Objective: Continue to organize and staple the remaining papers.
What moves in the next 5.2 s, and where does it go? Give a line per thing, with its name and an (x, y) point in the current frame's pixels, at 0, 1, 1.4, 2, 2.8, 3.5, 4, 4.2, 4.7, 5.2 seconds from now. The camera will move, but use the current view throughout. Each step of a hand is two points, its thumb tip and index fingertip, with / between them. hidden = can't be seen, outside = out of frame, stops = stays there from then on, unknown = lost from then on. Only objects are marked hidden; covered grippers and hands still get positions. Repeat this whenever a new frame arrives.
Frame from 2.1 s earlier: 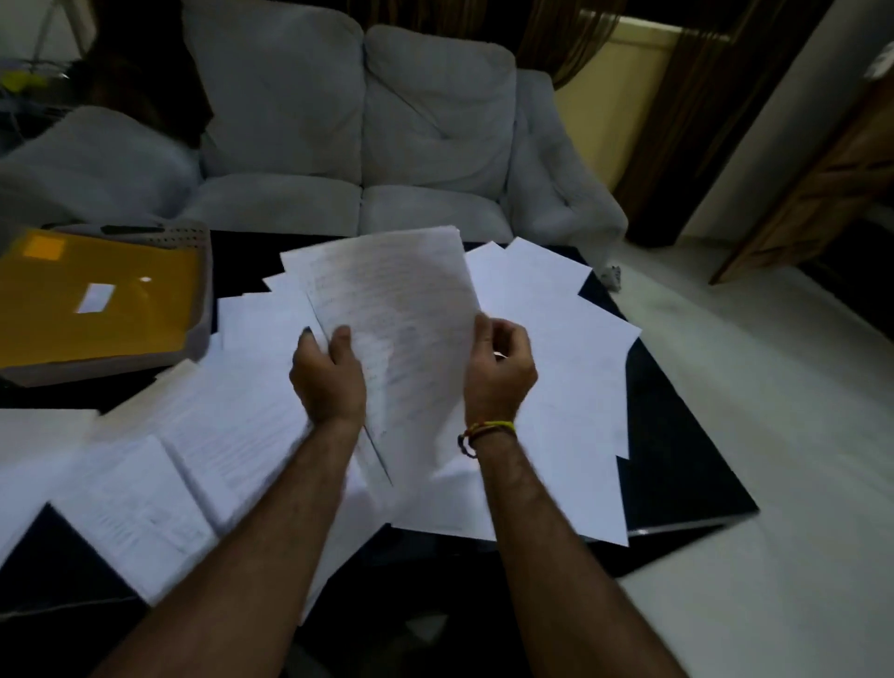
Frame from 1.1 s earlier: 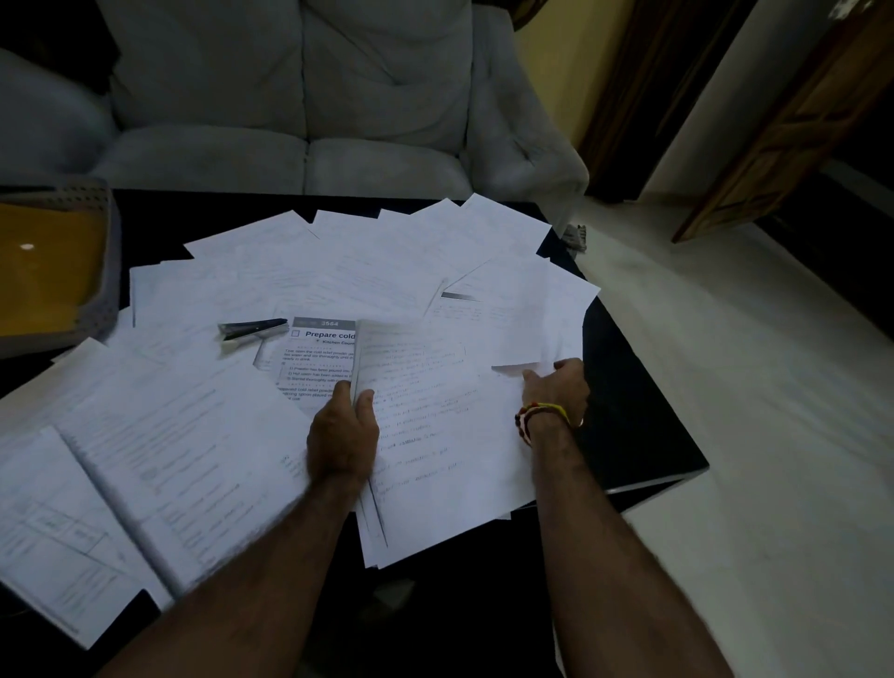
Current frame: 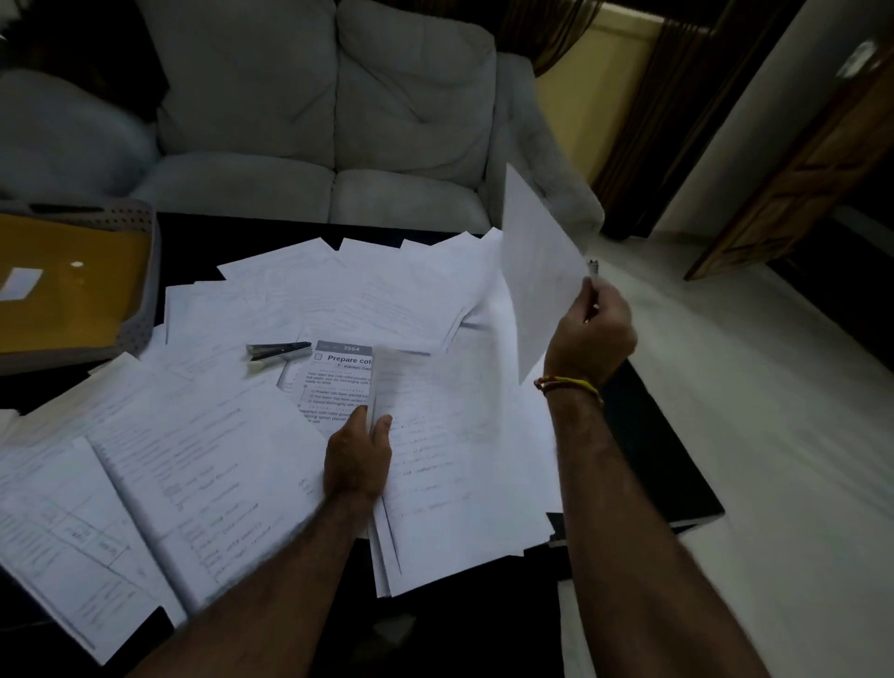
stack of white papers: (454, 461) (310, 478) (323, 452) (300, 371) (332, 449) (329, 440) (330, 438) (327, 428) (323, 451) (271, 454)
printed sheet with gray header: (338, 389) (338, 389) (338, 389) (338, 389) (338, 389) (338, 389) (339, 386) (299, 341) outside (289, 447)
white handwritten sheet: (539, 273) (299, 420) (302, 427) hidden hidden hidden hidden hidden hidden hidden
left hand: (383, 413)/(372, 416) (242, 420)/(219, 425) (239, 434)/(222, 401) (240, 358)/(188, 327) (264, 423)/(247, 419) (270, 416)/(253, 418) (271, 416)/(256, 416) (267, 414)/(252, 414) (260, 422)/(248, 409) (246, 418)/(251, 414)
right hand: (593, 275)/(593, 276) (408, 447)/(406, 441) (381, 433)/(416, 412) (354, 371)/(389, 359) (405, 369)/(420, 358) (380, 366)/(431, 336) (398, 340)/(407, 346) (425, 286)/(427, 294) (325, 205)/(327, 213) (372, 356)/(386, 358)

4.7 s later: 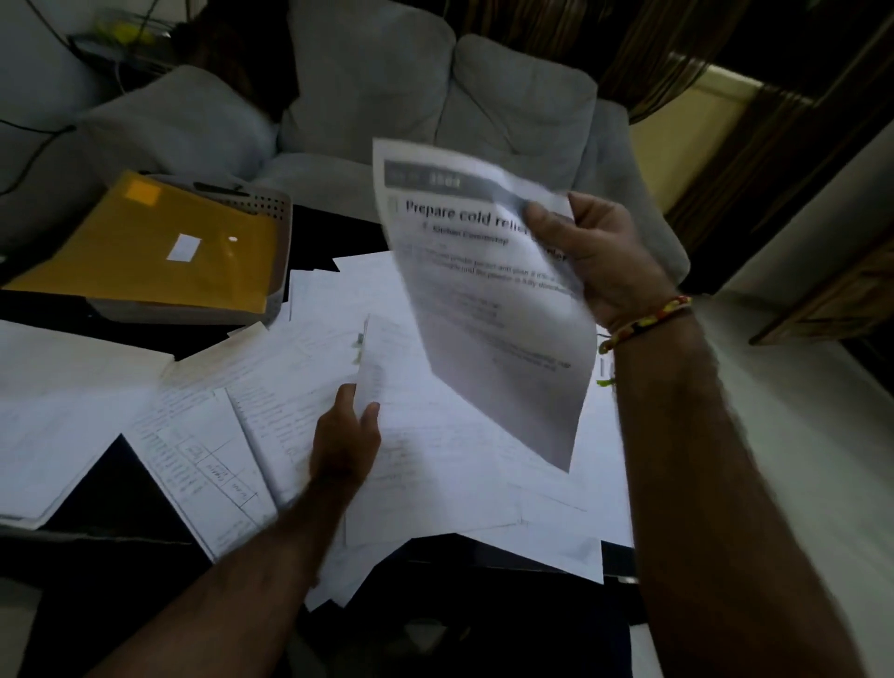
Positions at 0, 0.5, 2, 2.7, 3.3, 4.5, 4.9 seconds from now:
stack of white papers: (426, 440) (380, 434) (464, 366) (526, 469) (487, 438) (416, 438) (388, 392)
printed sheet with gray header: (496, 294) (469, 441) (512, 372) (567, 478) (519, 454) hidden hidden
white handwritten sheet: (632, 486) (632, 486) (632, 486) (614, 462) (639, 297) (424, 432) (386, 394)
left hand: (378, 403)/(365, 389) (364, 397)/(367, 395) (405, 372)/(393, 363) (468, 442)/(461, 435) (426, 416)/(419, 407) (363, 431)/(358, 410) (325, 405)/(316, 381)
right hand: (523, 222)/(515, 228) (472, 361)/(487, 366) (576, 366)/(564, 370) (612, 456)/(647, 468) (693, 305)/(689, 310) (477, 429)/(490, 430) (453, 413)/(485, 402)

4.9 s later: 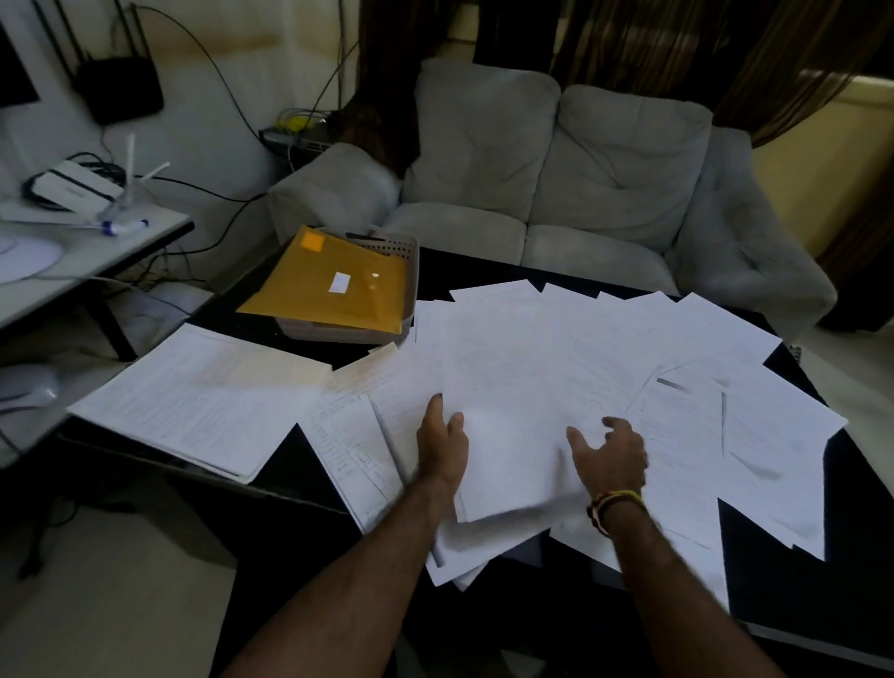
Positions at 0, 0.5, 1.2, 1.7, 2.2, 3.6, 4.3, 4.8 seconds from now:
stack of white papers: (506, 405) (367, 324) (308, 295) (485, 366) (507, 467) (565, 363) (663, 516) (669, 516)
white handwritten sheet: (402, 426) (461, 469) (450, 422) (539, 286) (533, 459) (545, 362) hidden hidden
white handwritten sheet: (775, 433) (775, 433) (775, 433) (775, 433) (775, 433) (775, 433) (792, 441) (829, 391)
left hand: (451, 412)/(444, 392) (341, 365)/(327, 346) (291, 349)/(269, 333) (456, 378)/(451, 359) (475, 427)/(471, 433) (523, 363)/(491, 349) (616, 463)/(596, 450) (615, 464)/(596, 451)
right hand: (564, 431)/(596, 424) (385, 472)/(425, 445) (450, 399)/(458, 400) (558, 318)/(555, 307) (482, 439)/(489, 448) (661, 379)/(657, 387) (752, 457)/(780, 478) unknown

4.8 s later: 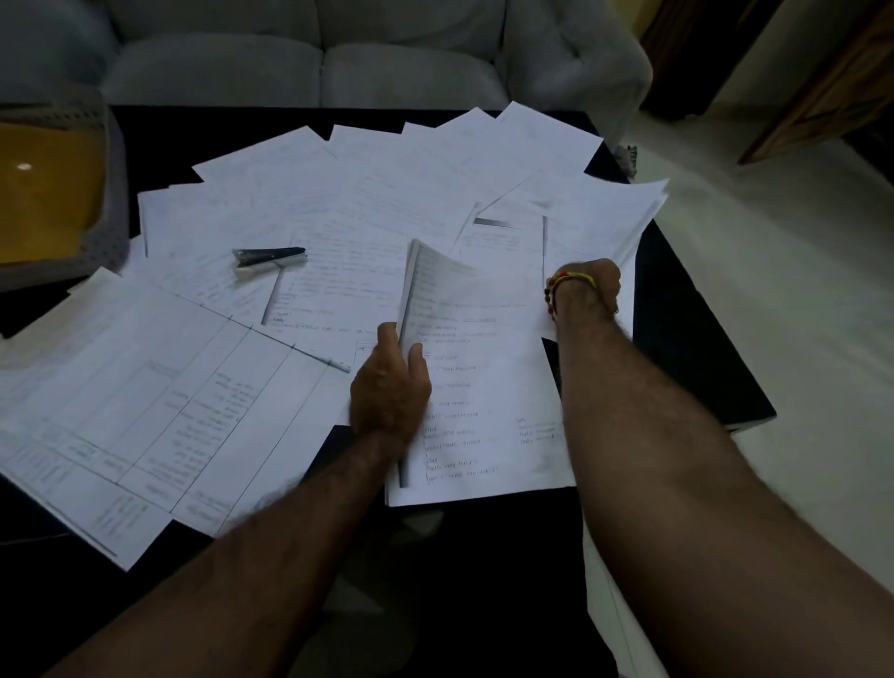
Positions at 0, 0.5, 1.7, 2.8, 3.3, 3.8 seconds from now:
stack of white papers: (482, 377) (476, 375) (358, 365) (246, 276) (310, 339) (305, 346)
white handwritten sheet: (620, 186) (658, 61) (355, 346) (244, 277) hidden hidden
white handwritten sheet: (460, 270) (460, 270) (460, 270) (460, 270) (429, 236) (398, 203)
left hand: (416, 342)/(396, 333) (415, 342)/(396, 334) (282, 354)/(263, 334) (190, 298)/(160, 290) (232, 341)/(216, 335) (229, 339)/(215, 333)

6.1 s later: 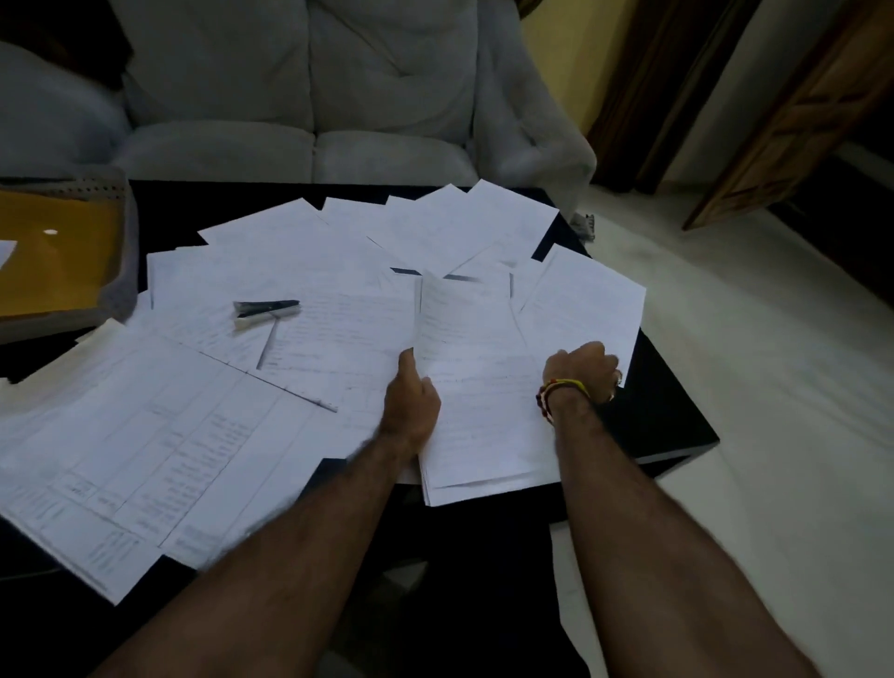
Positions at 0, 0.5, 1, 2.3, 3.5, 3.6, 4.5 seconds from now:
stack of white papers: (486, 391) (491, 399) (493, 391) (320, 398) (270, 329) (279, 336) (263, 286)
white handwritten sheet: (584, 310) (581, 307) (579, 304) (339, 366) hidden hidden hidden
left hand: (424, 381)/(415, 351) (426, 379)/(417, 349) (428, 379)/(417, 348) (242, 389)/(231, 377) (147, 215)/(129, 176) (152, 216)/(108, 169) (174, 247)/(157, 255)

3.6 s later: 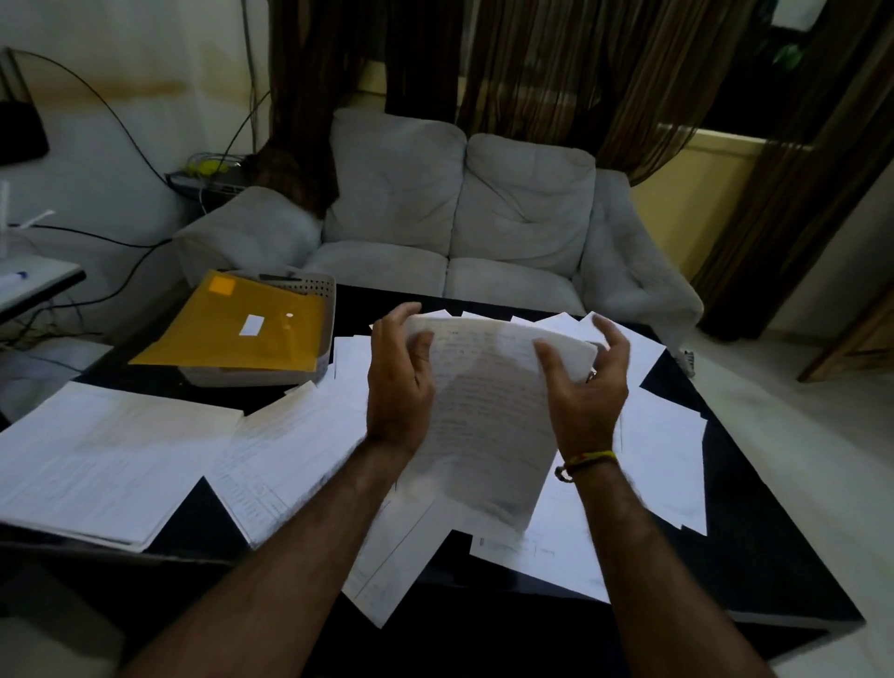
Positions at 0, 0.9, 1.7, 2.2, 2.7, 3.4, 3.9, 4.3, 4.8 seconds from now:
stack of white papers: (479, 417) (462, 380) (397, 519) (395, 514) (394, 518) (389, 517) (394, 524) (394, 519) (391, 516)
small metal stapler: (414, 395) (414, 395) (414, 395) (405, 391) (376, 404) (363, 412) (357, 416) (371, 401) (427, 415)
left hand: (429, 329)/(413, 301) (423, 347)/(405, 349) (346, 440)/(331, 449) (345, 432)/(332, 439) (340, 424)/(335, 414) (343, 417)/(345, 415) (348, 425)/(345, 420) (343, 426)/(340, 414) (350, 430)/(337, 423)
right hand: (545, 341)/(590, 317) (496, 375)/(499, 390) (432, 427)/(441, 416) (397, 400)/(406, 384) (356, 415)/(370, 396) (366, 440)/(362, 402) (347, 428)/(358, 411) (355, 411)/(369, 394) (438, 415)/(465, 398)

